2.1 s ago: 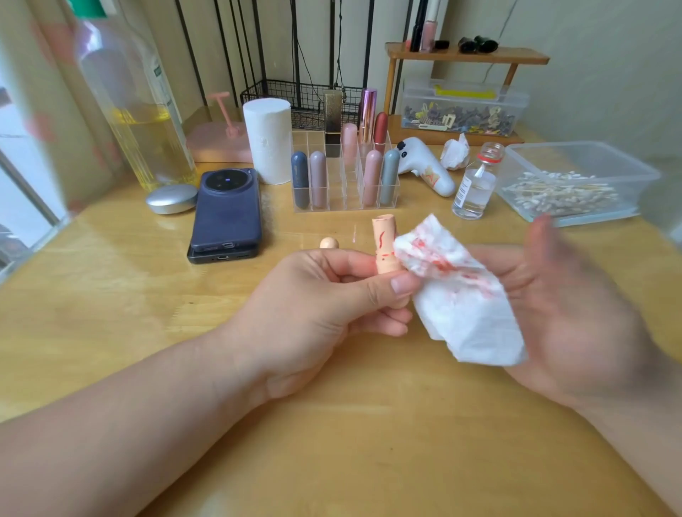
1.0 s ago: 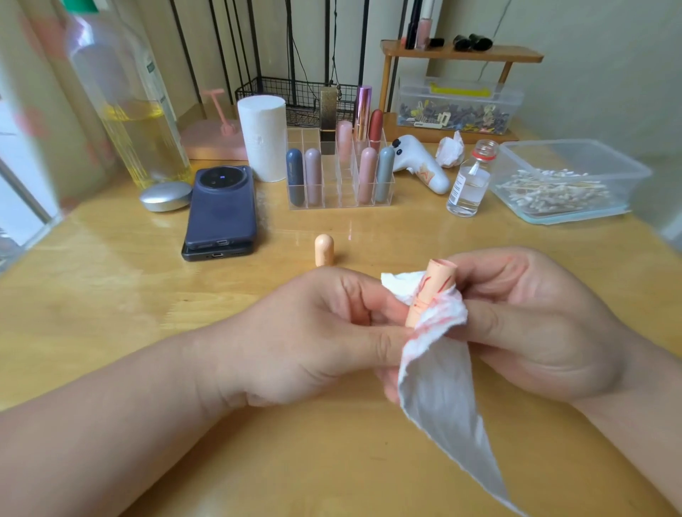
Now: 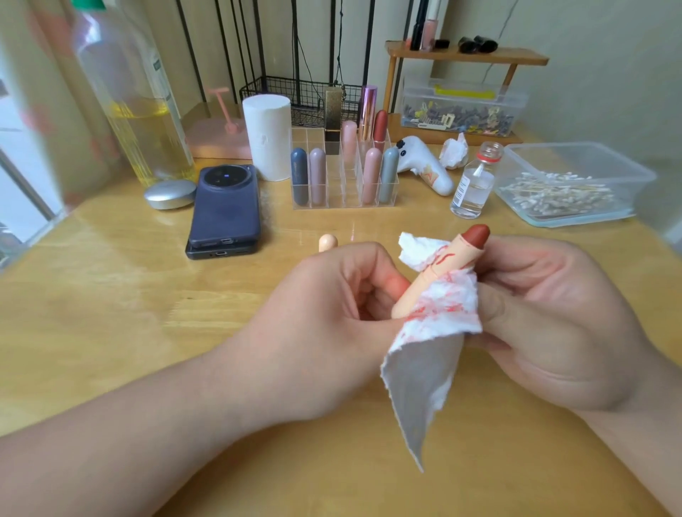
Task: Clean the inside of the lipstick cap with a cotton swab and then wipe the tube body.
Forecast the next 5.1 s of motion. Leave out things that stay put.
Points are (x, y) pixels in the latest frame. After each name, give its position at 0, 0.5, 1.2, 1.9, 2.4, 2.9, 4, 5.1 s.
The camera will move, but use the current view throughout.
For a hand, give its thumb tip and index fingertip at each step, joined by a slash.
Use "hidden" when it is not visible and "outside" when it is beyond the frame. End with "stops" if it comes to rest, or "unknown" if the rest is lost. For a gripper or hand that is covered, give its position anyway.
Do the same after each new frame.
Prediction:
peach lipstick tube: (430, 279) (431, 285) (432, 281) (435, 264) (436, 276) (436, 285) (431, 275) (433, 279)
red-stained white tissue: (429, 336) (436, 347) (451, 339) (423, 326) (425, 321) (432, 333) (410, 354) (421, 373)
left hand: (438, 339)/(406, 317) (450, 344)/(432, 348) (448, 346)/(410, 331) (425, 333)/(417, 315) (449, 335)/(417, 312) (442, 337)/(441, 340) (418, 343)/(417, 329) unknown
right hand: (469, 283)/(423, 272) (460, 293)/(414, 278) (463, 292)/(412, 269) (458, 286)/(423, 271) (475, 284)/(429, 270) (474, 301)/(424, 277) (471, 289)/(433, 276) (441, 291)/(397, 290)

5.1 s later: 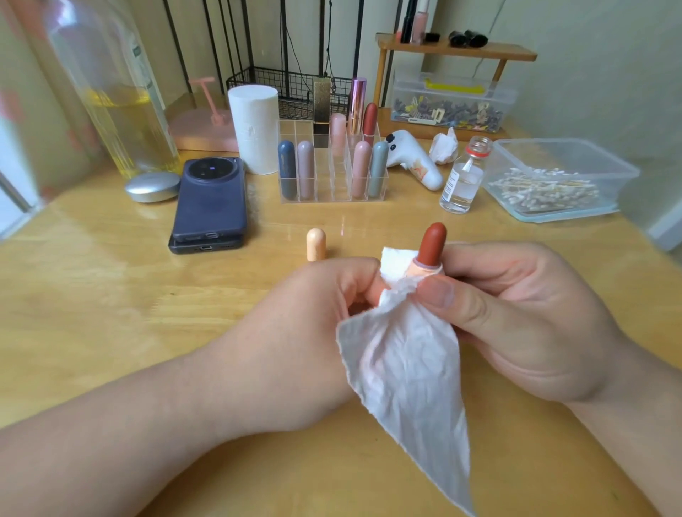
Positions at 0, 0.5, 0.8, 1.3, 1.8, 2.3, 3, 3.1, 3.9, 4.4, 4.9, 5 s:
peach lipstick tube: (420, 273) (411, 280) (412, 276) (412, 293) (414, 309) (413, 312) (410, 317) (409, 316) (415, 288) (413, 264) (403, 265) (403, 265)
red-stained white tissue: (407, 368) (410, 365) (412, 363) (415, 360) (441, 367) (431, 367) hidden hidden (434, 314) (411, 306) (435, 293) (441, 289)

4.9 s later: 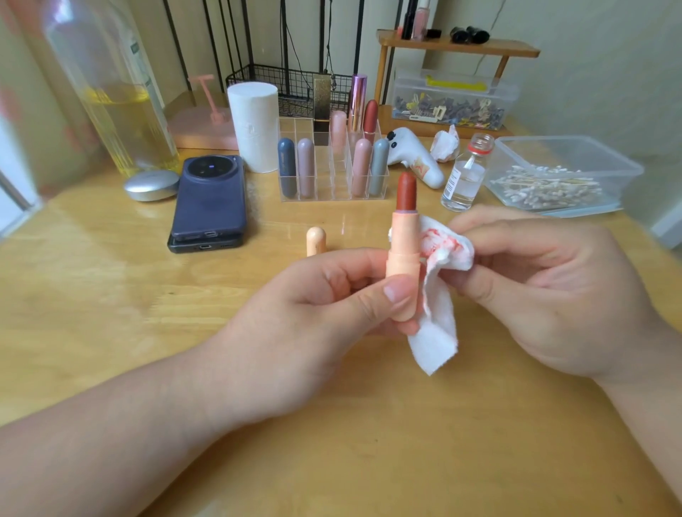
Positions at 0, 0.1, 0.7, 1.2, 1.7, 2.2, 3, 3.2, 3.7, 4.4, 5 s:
peach lipstick tube: (404, 264) (404, 264) (426, 293) (403, 288) (423, 295) (426, 278) (410, 261) (403, 272) (408, 262) (405, 258) (397, 282)
red-stained white tissue: (437, 293) (442, 289) (495, 336) (440, 329) (499, 341) (498, 327) (435, 317) (426, 321) (426, 316) (420, 309) (397, 337)
left hand: (401, 283)/(423, 296) (401, 282)/(426, 309) (421, 299)/(455, 356) (429, 318)/(409, 318) (427, 318)/(439, 350) (424, 297)/(433, 334) (406, 255)/(392, 293) (396, 242)/(381, 323) (400, 250)/(388, 304) (409, 293)/(400, 257) (398, 248)/(395, 306)
right hand: (447, 260)/(430, 256) (454, 247)/(430, 257) (438, 277)/(415, 292) (410, 286)/(398, 276) (428, 275)/(408, 293) (441, 268)/(425, 273) (442, 274)/(425, 251) (439, 278)/(423, 251) (441, 271)/(426, 230) (443, 287)/(431, 226) (429, 292)/(413, 260)

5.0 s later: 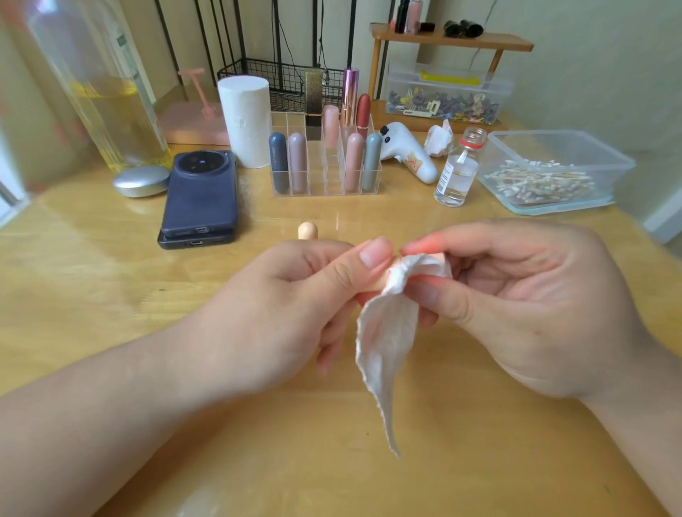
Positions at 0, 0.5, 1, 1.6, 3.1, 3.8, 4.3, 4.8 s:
peach lipstick tube: (386, 276) (394, 267) (393, 270) (393, 265) (391, 260) (383, 270) (393, 280) (405, 276)
peach lipstick cap: (307, 231) (307, 231) (307, 231) (307, 231) (307, 231) (307, 231) (307, 231) (329, 236)
red-stained white tissue: (386, 330) (390, 332) (390, 331) (385, 330) (428, 295) (410, 369) (401, 372) (401, 372)
left hand: (386, 241)/(385, 300) (390, 296)/(393, 288) (391, 284)/(386, 281) (394, 274)/(381, 275) (388, 292)/(372, 268) (391, 299)/(397, 261) (401, 299)/(384, 284) (327, 236)/(319, 184)
right hand: (418, 285)/(402, 254) (426, 286)/(413, 252) (424, 287)/(413, 263) (416, 280)/(420, 264) (449, 267)/(445, 251) (405, 309)/(406, 284) (412, 288)/(390, 283) (403, 258)/(403, 274)

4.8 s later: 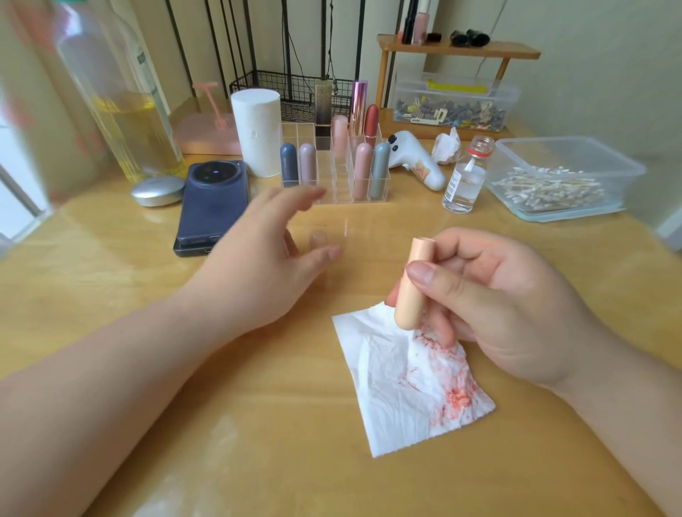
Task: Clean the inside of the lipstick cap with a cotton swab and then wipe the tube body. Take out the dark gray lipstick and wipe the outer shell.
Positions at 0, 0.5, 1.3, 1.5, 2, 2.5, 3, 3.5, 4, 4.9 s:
peach lipstick tube: (415, 284) (426, 290) (414, 293) (412, 295) (416, 287) (422, 278) (403, 273) (369, 300) (352, 171) (341, 186)
peach lipstick cap: (339, 243) (360, 250) (366, 264) (367, 266) (365, 256) (372, 264) (369, 250) (364, 259) (354, 135) hidden
left hand: (337, 244)/(329, 193) (353, 244)/(378, 239) (361, 277)/(390, 241) (363, 278)/(389, 240) (376, 283)/(368, 242) (369, 275)/(373, 245) (370, 266)/(364, 235) (309, 196)/(313, 220) (261, 188)/(272, 182) (271, 211)/(284, 202)
right hand: (412, 266)/(412, 282) (423, 273)/(422, 283) (408, 313)/(404, 281) (405, 312)/(401, 282) (400, 310)/(393, 277) (410, 293)/(391, 273) (391, 279)/(372, 282) (362, 283)/(358, 226) (348, 148)/(350, 122) (300, 146)/(297, 139)

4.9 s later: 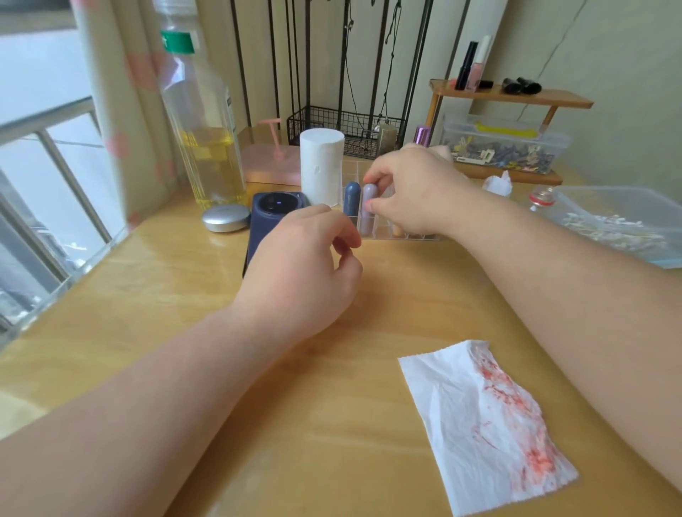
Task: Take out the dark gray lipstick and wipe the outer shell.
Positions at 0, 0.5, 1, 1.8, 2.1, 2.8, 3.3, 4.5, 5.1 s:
red-stained white tissue: (485, 426) (485, 426) (485, 426) (485, 426) (485, 426) (485, 426) (485, 426) (529, 358) (561, 276)
lavender lipstick tube: (365, 223) (388, 216) (425, 303) (413, 255) (415, 292) (390, 299) hidden (413, 287) (413, 287)
lavender lipstick cap: (369, 196) (418, 180) (482, 300) (545, 289) (511, 304) (491, 323) (509, 350) (466, 340) (479, 339)
left hand: (345, 250)/(359, 242) (391, 252)/(369, 221) (459, 318)/(457, 301) (428, 272)/(421, 283) (437, 314)/(417, 296) (413, 329)/(389, 295) (503, 376)/(489, 324) (513, 372)/(481, 337) (506, 371)/(495, 343)
right hand: (367, 186)/(363, 179) (413, 182)/(416, 169) (475, 315)/(458, 294) (560, 302)/(554, 275) (528, 326)/(525, 276) (477, 338)/(484, 281) (495, 370)/(502, 274) (522, 324)/(492, 271) (546, 267)/(535, 272)

